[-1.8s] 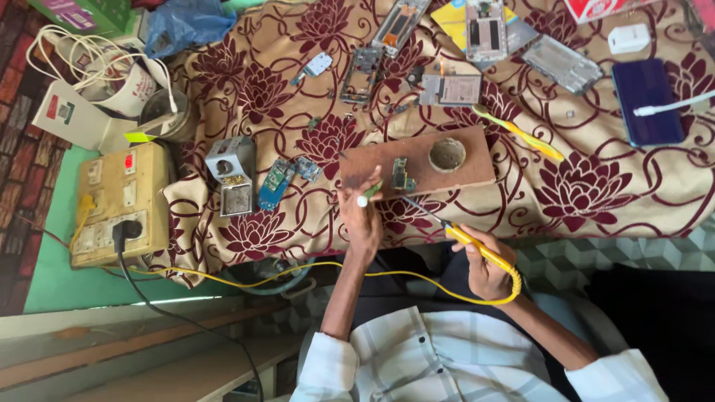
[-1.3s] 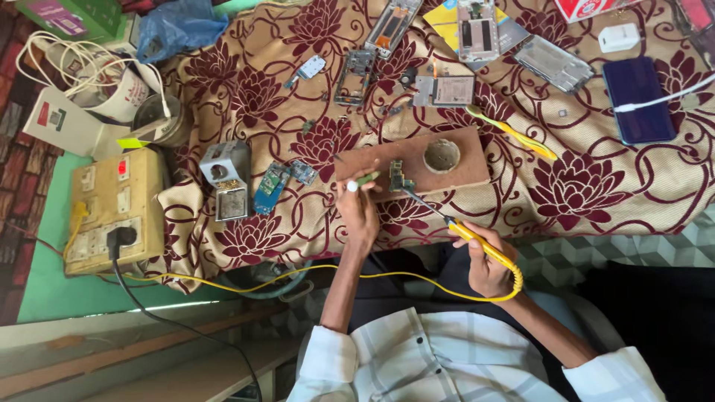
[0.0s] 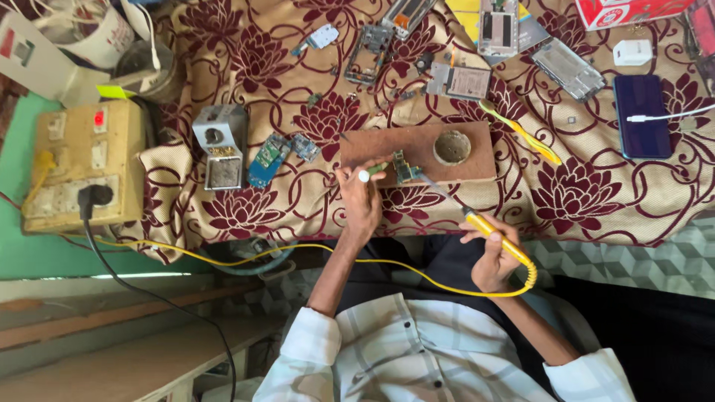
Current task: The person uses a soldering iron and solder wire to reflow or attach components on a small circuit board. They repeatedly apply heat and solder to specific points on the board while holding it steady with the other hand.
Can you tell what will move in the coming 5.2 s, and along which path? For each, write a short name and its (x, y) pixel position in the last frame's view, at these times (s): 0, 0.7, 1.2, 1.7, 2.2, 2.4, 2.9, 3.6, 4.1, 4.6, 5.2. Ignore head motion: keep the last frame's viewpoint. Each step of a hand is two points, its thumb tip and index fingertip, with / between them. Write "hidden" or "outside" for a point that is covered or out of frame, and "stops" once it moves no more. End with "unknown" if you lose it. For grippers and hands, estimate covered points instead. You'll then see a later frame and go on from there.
yellow soldering iron: (475, 219) (505, 185) (479, 194) (467, 208) (462, 209) (464, 207) (462, 210) (450, 207) (432, 180) (417, 158) (418, 145)
green screwdriver with white cap: (373, 171) (373, 180) (373, 177) (371, 175) (374, 177) (374, 176) (371, 180) (374, 181) (378, 180) (377, 182) (354, 179)
left hand: (368, 178)/(378, 166) (369, 183)/(378, 167) (368, 184)/(378, 167) (367, 184)/(377, 168) (368, 182)/(379, 170) (367, 183)/(378, 173) (369, 183)/(379, 170) (371, 180)/(379, 165) (371, 184)/(380, 164) (371, 182)/(378, 164) (355, 180)/(361, 176)
right hand: (494, 236)/(488, 217) (531, 183)/(518, 180) (492, 212)/(493, 192) (485, 216)/(475, 201) (477, 218)/(469, 202) (479, 215)/(470, 201) (477, 217)/(468, 204) (464, 208)/(459, 201) (442, 175)/(444, 176) (411, 151)/(431, 161) (414, 141)/(427, 144)

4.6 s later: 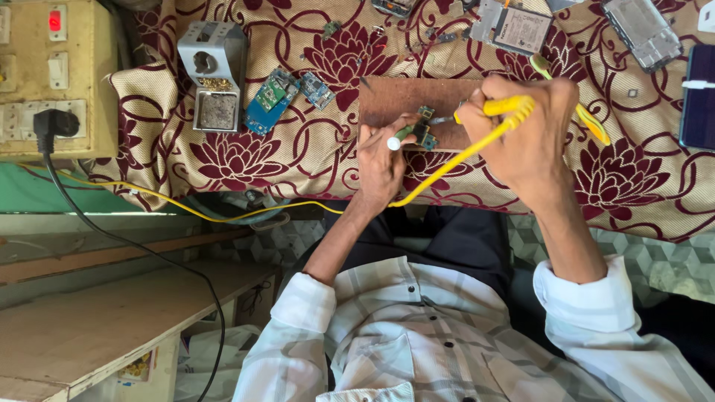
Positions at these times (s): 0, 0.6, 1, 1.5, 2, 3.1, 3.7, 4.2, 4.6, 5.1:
yellow soldering iron: (469, 114) (473, 97) (474, 100) (478, 108) (524, 152) (520, 188) (510, 167) (521, 172) (566, 165) (553, 151)
green screwdriver with white cap: (402, 135) (374, 128) (373, 131) (380, 132) (386, 111) (382, 107) (381, 110) (384, 128) (386, 133) (388, 134)
small green L-shaped circuit board: (423, 127) (419, 123) (419, 123) (418, 121) (417, 110) (427, 110) (423, 114) (428, 120) stops
left hand: (395, 134)/(408, 114) (375, 129)/(383, 125) (375, 130)/(386, 131) (378, 134)/(391, 129) (380, 119)/(390, 102) (386, 110)/(396, 111) (383, 113)/(395, 110) (385, 127)/(393, 130) (383, 131)/(400, 129) (384, 138)/(398, 124)
right hand: (463, 103)/(485, 120) (469, 92)/(484, 97) (476, 91)/(494, 86) (477, 98)/(495, 116) (540, 160)/(535, 157) (526, 217)/(533, 188) (520, 192)/(525, 165) (541, 182)/(537, 163) (605, 184)/(586, 167) (580, 154)/(568, 150)

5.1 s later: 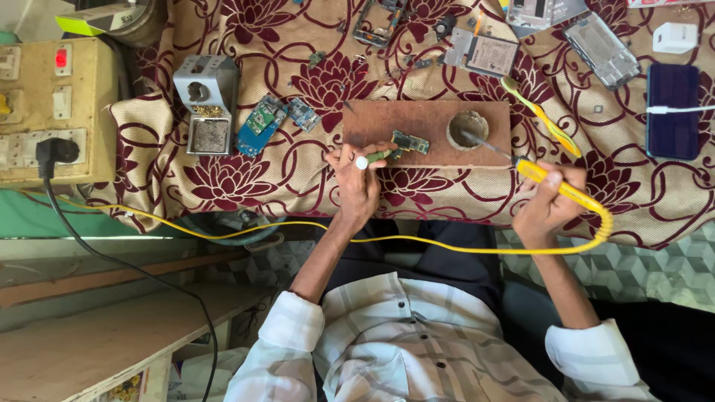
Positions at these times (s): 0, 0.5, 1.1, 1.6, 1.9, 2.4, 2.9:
yellow soldering iron: (530, 169) (538, 164) (483, 191) (485, 192) (486, 192) (482, 193) (478, 185)
right hand: (554, 170)/(543, 167) (560, 178)/(549, 164) (504, 203)/(496, 187) (506, 204)/(498, 189) (506, 204)/(498, 189) (499, 202)/(493, 190) (498, 187)/(490, 182)

